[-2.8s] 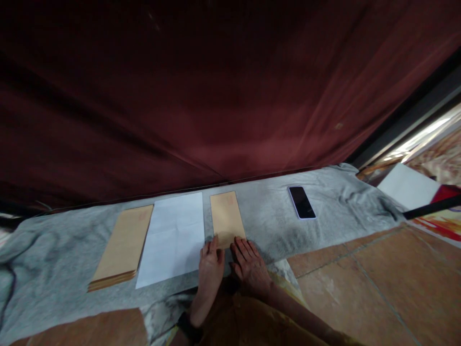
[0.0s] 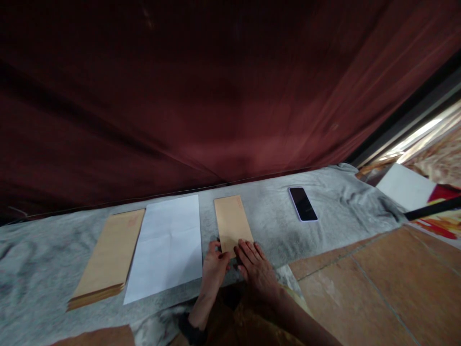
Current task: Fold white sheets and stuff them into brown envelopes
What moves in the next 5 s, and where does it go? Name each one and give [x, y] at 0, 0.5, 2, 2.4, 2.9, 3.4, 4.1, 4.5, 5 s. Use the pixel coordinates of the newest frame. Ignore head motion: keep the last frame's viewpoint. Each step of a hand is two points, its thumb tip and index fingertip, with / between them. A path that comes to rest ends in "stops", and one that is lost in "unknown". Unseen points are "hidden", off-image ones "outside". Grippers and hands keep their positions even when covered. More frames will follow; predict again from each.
brown envelope: [233, 224] [231, 225] [238, 220] [259, 207] [262, 212] [263, 212] [259, 215] stops
left hand: [229, 253]/[223, 246] [226, 253]/[221, 244] [235, 245]/[232, 247] [258, 235]/[252, 234] [257, 235]/[252, 231] [255, 237]/[253, 232] [252, 242]/[253, 235] [256, 252]/[261, 242] [230, 259]/[226, 240]
right hand: [241, 266]/[235, 249] [244, 241]/[240, 228] [258, 240]/[251, 232] [279, 228]/[273, 225] [282, 230]/[278, 224] [282, 230]/[278, 225] [282, 235]/[276, 228] [280, 238]/[274, 231] [260, 241]/[256, 232]

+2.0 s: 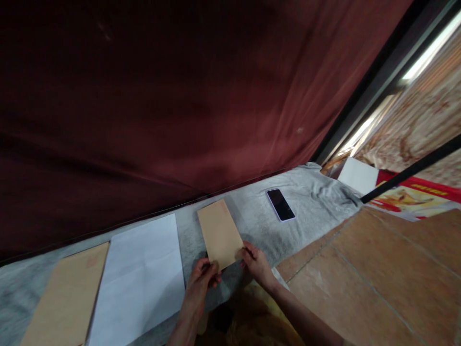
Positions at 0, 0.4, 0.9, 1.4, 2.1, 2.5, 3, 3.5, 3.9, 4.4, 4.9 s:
brown envelope: [220, 234] [239, 217] [243, 221] [244, 220] [242, 225] stops
left hand: [218, 262]/[216, 264] [241, 245]/[236, 245] [241, 245]/[236, 242] [240, 248]/[238, 243] [238, 254]/[237, 246] [243, 264]/[247, 252] [215, 278]/[209, 259] [172, 316]/[147, 301] [176, 316]/[152, 298] stops
right hand: [242, 250]/[235, 243] [260, 234]/[256, 232] [265, 234]/[261, 229] [265, 235]/[260, 230] [265, 240]/[260, 234] [264, 244]/[258, 237] [244, 251]/[240, 242] [188, 282]/[178, 274] [186, 283]/[177, 272] [187, 284]/[178, 273] [187, 287]/[179, 276]

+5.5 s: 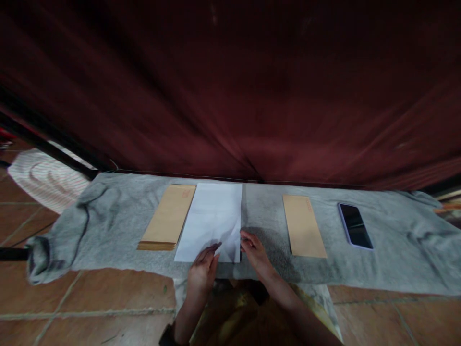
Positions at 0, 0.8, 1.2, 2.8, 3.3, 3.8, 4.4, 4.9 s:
white paper sheet: [212, 220] [214, 220] [215, 220] [261, 240] [263, 244] [262, 236] [263, 181] [252, 235]
left hand: [216, 255]/[219, 248] [213, 251]/[206, 262] [216, 254]/[206, 264] [234, 245]/[225, 234] [241, 241]/[235, 244] [241, 234]/[236, 237] [231, 208]/[226, 211] [222, 238]/[235, 236]
right hand: [242, 241]/[240, 235] [242, 234]/[240, 230] [243, 234]/[241, 220] [287, 238]/[283, 235] [287, 241]/[285, 239] unknown

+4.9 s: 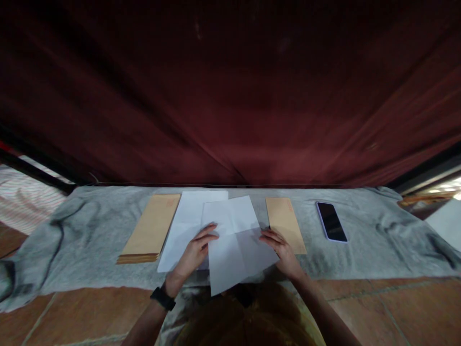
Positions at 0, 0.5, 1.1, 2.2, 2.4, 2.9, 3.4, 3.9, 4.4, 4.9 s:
white paper sheet: [236, 238] [235, 242] [237, 244] [238, 241] [238, 242] [237, 239] [236, 225] [235, 218] [236, 224] [235, 224]
left hand: [206, 244]/[219, 241] [230, 241]/[238, 230] [231, 245]/[234, 229] [205, 256]/[226, 243] [203, 256]/[223, 245] [203, 259]/[224, 246] [211, 246]/[216, 236] [209, 234]/[207, 221] [210, 239]/[205, 225] [211, 239]/[207, 225]
right hand: [271, 252]/[258, 241] [271, 267]/[256, 252] [268, 271]/[258, 253] [272, 259]/[258, 246] [272, 253]/[259, 240] [269, 243]/[260, 238] [263, 234]/[262, 236] [262, 229]/[262, 231] [264, 236]/[263, 237] [264, 234]/[263, 225]

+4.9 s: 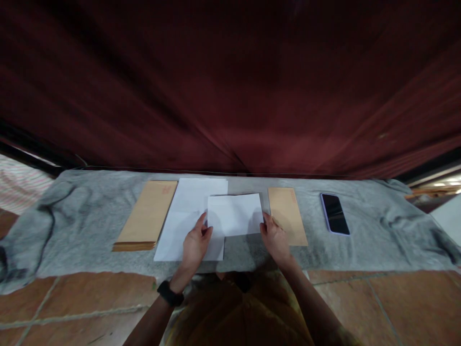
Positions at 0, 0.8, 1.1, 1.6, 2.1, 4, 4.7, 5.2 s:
brown envelope: [287, 215] [287, 215] [287, 215] [287, 215] [287, 215] hidden [292, 218] [296, 219]
left hand: [210, 228]/[205, 214] [210, 228]/[211, 219] [209, 227]/[211, 219] [241, 241]/[236, 221] [241, 243]/[231, 223] [241, 218]/[236, 203] [241, 218]/[238, 204] [235, 221]/[239, 206]
right hand: [264, 225]/[264, 216] [235, 225]/[232, 211] [231, 225]/[229, 212] [235, 226]/[230, 212] [242, 222]/[241, 209] unknown

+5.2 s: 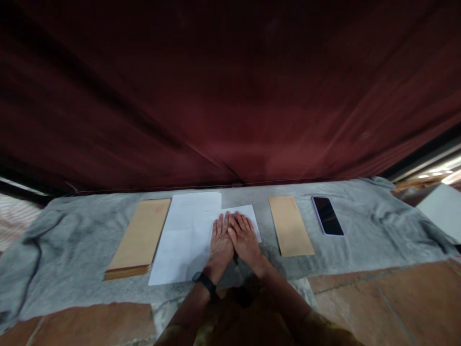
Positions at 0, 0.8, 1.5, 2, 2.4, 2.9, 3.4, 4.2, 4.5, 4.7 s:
left hand: [231, 234]/[234, 218] [217, 244]/[211, 228] [217, 246]/[213, 228] [229, 234]/[226, 219] [222, 238]/[216, 222] [212, 244]/[209, 228] [220, 254]/[219, 235] [229, 227]/[228, 213] [222, 229]/[216, 215] [219, 231]/[211, 217]
right hand: [231, 231]/[230, 218] [245, 229]/[248, 215] [228, 234]/[226, 220] [233, 232]/[232, 218] [243, 230]/[246, 215] [254, 231]/[253, 217] [234, 256]/[230, 240] [235, 224]/[234, 212] [239, 222]/[240, 209] [241, 221]/[243, 209]

